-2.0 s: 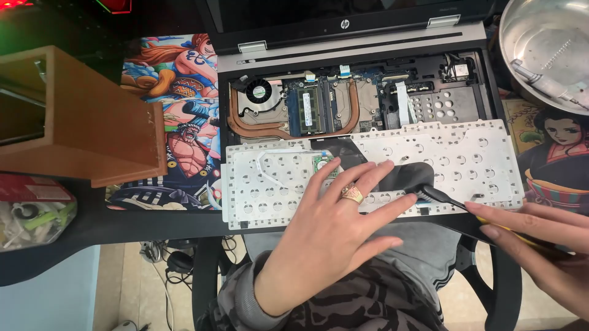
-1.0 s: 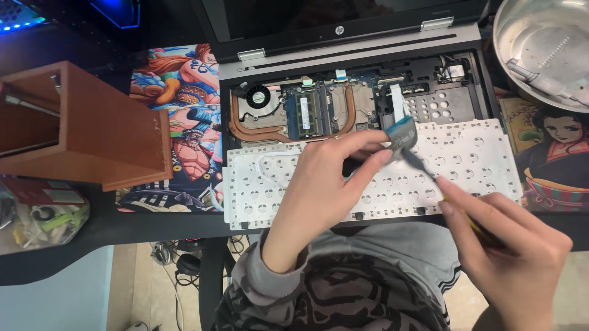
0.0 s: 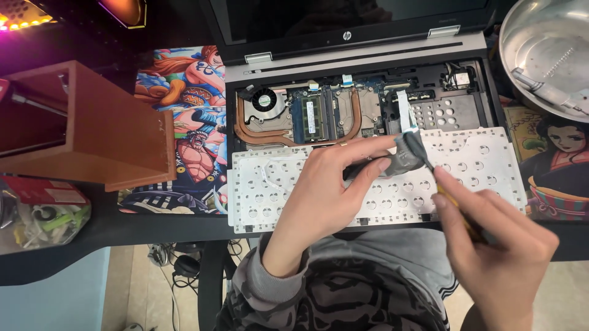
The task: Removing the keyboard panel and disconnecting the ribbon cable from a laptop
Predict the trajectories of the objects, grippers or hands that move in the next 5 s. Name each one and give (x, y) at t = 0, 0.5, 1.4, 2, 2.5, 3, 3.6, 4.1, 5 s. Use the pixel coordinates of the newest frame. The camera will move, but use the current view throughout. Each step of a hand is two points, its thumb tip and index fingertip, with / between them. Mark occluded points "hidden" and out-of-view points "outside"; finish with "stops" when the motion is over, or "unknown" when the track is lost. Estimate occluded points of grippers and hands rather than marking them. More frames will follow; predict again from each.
black and yellow toothbrush: (438, 180) (442, 186) (442, 189) (435, 188) (421, 186) (424, 184) (427, 187) (435, 147) (427, 134)
black keyboard ribbon cable: (399, 161) (404, 161) (398, 156) (399, 153) (400, 151) (400, 151) (398, 148) (395, 137) (381, 137)
left hand: (389, 159)/(398, 140) (389, 161)/(404, 142) (385, 156)/(392, 139) (385, 155)/(391, 137) (385, 153)/(391, 135) (381, 154)/(390, 134) (385, 146)/(396, 132) (384, 133)/(400, 121) (374, 125)/(391, 116)
right hand: (442, 190)/(443, 171) (442, 191)/(445, 174) (445, 201)/(450, 184) (439, 204)/(438, 183) (416, 224)/(428, 187) (435, 207)/(437, 186) (435, 222)/(437, 189) (460, 162)/(441, 140) (458, 152)/(429, 130)

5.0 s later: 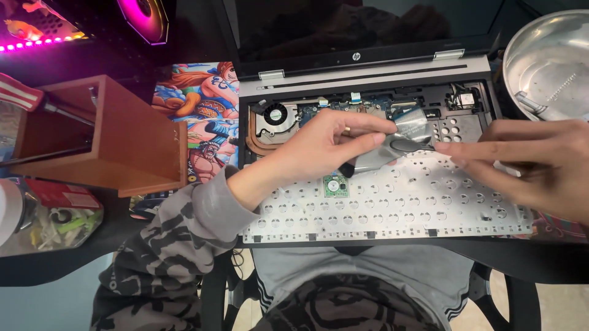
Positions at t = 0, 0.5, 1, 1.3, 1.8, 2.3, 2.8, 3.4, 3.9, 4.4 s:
black and yellow toothbrush: (433, 148) (417, 162) (413, 156) (458, 138) (467, 144) (462, 148) (438, 160) (398, 168) (420, 148) (458, 135)
black keyboard ribbon cable: (388, 150) (391, 153) (391, 149) (392, 149) (391, 146) (389, 144) (387, 142) (388, 137) stops
left hand: (382, 138)/(399, 130) (383, 142)/(400, 134) (383, 137)/(399, 130) (383, 138)/(399, 131) (383, 137)/(400, 129) (381, 133)/(399, 124) (379, 133)/(395, 122) stops
right hand: (464, 167)/(435, 144) (445, 180)/(419, 161) (439, 175)/(416, 162) (469, 153)/(450, 127) (465, 151)/(444, 127) (465, 162)/(442, 136) (448, 176)/(422, 153) (428, 183)/(405, 174) (444, 168)/(425, 147) (461, 139)/(444, 119)

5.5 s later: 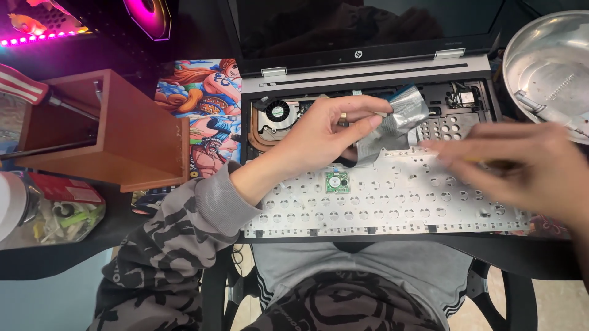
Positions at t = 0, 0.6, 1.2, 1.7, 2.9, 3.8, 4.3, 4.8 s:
black and yellow toothbrush: (446, 153) (404, 150) (457, 128) (457, 129) (460, 131) (400, 161) (388, 168) (389, 165)
black keyboard ribbon cable: (388, 131) (386, 128) (388, 129) (387, 131) (383, 125) (386, 124) (384, 122) (379, 174)
left hand: (379, 121)/(394, 109) (377, 117)/(394, 108) (379, 119)/(395, 106) (379, 121)/(396, 108) (376, 116)/(391, 98) (375, 114)/(390, 100) (373, 112)/(388, 96) (383, 116)/(408, 133)
right hand: (448, 171)/(428, 152) (428, 170)/(410, 151) (457, 131)/(444, 111) (451, 130)/(446, 109) (455, 140)/(442, 117) (429, 176)/(407, 160) (418, 181)/(391, 169) (507, 166)/(488, 161)

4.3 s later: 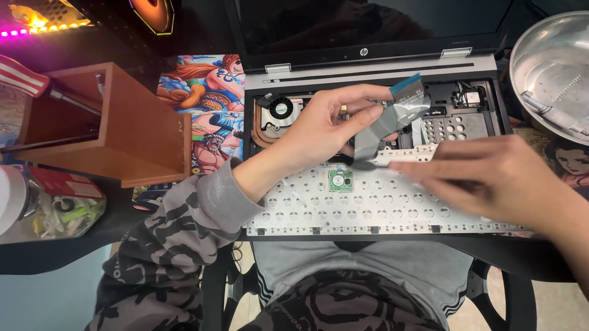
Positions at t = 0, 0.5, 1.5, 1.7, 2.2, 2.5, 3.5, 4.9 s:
black and yellow toothbrush: (392, 167) (393, 164) (395, 157) (402, 158) (409, 163) (414, 161) (425, 166) (423, 165)
black keyboard ribbon cable: (388, 120) (383, 173) (390, 195) stops
left hand: (378, 110)/(394, 95) (391, 115)/(414, 132) (328, 165)/(336, 149) (327, 166)/(334, 150) (327, 164)/(331, 155) (339, 166)/(330, 156) (345, 168)/(347, 156) (350, 165)/(351, 155)
right hand: (423, 181)/(396, 168) (509, 167)/(490, 162) (404, 172)/(374, 153) (408, 172)/(377, 153) (418, 178)/(386, 155) (424, 177)/(391, 154) (441, 182)/(408, 162) (442, 184)/(405, 165)

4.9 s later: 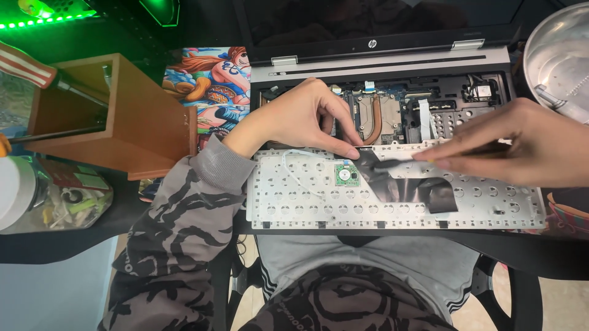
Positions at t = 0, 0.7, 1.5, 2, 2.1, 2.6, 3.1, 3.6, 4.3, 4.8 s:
black and yellow toothbrush: (433, 158) (439, 177) (428, 145) (445, 141) (438, 144) (461, 143) (479, 140) (496, 137) (427, 148) (418, 156)
right hand: (451, 177)/(414, 158) (452, 188)/(412, 175) (438, 162)/(410, 140) (459, 156)/(426, 136) (456, 160)/(422, 139) (479, 154)/(445, 140) (495, 143)/(464, 134) (517, 132)/(478, 131) (440, 165)/(408, 145) (436, 174)/(405, 157)

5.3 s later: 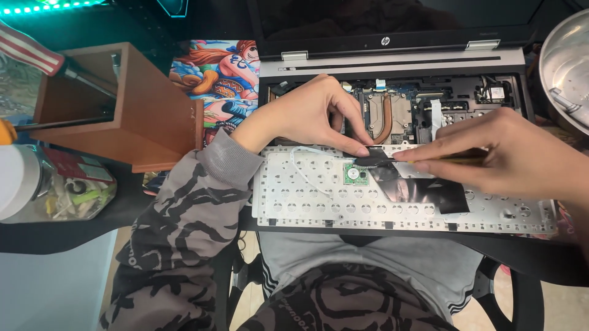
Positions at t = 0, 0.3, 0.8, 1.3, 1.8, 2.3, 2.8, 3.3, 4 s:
black and yellow toothbrush: (414, 160) (407, 167) (403, 158) (412, 154) (432, 171) (434, 177) (442, 182) (452, 178) (448, 144)
right hand: (425, 181)/(395, 160) (421, 184)/(390, 162) (413, 176)/(385, 155) (430, 171)/(398, 149) (450, 181)/(415, 167) (451, 184)/(416, 171) (459, 189)/(425, 179) (467, 178)/(430, 171) (464, 149)/(434, 136)

